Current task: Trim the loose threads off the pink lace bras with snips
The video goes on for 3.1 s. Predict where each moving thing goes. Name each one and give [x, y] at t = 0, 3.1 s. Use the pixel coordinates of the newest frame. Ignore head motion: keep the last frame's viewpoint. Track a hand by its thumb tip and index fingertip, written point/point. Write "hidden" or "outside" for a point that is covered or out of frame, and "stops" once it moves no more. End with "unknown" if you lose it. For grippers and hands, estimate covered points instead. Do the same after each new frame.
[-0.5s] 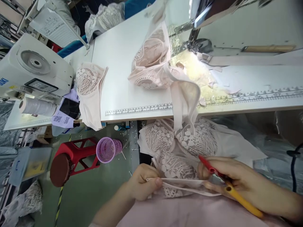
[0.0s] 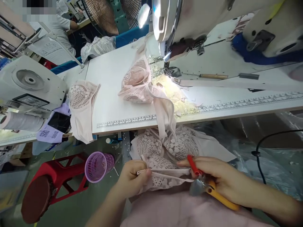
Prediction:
pale pink lace bra: [166, 175] [192, 189]
left hand: [151, 169]/[137, 180] [188, 168]/[180, 143]

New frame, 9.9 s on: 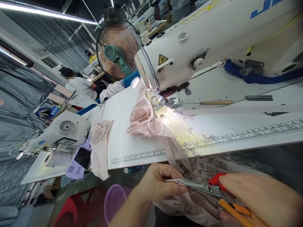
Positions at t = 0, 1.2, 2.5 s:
red and orange handled scissors: [215, 192] [203, 178] [196, 183]
left hand: [192, 196]/[183, 193] [191, 187]/[180, 188] [173, 184]/[174, 189]
right hand: [221, 201]/[224, 197] [191, 186]/[203, 187] [183, 189]/[197, 197]

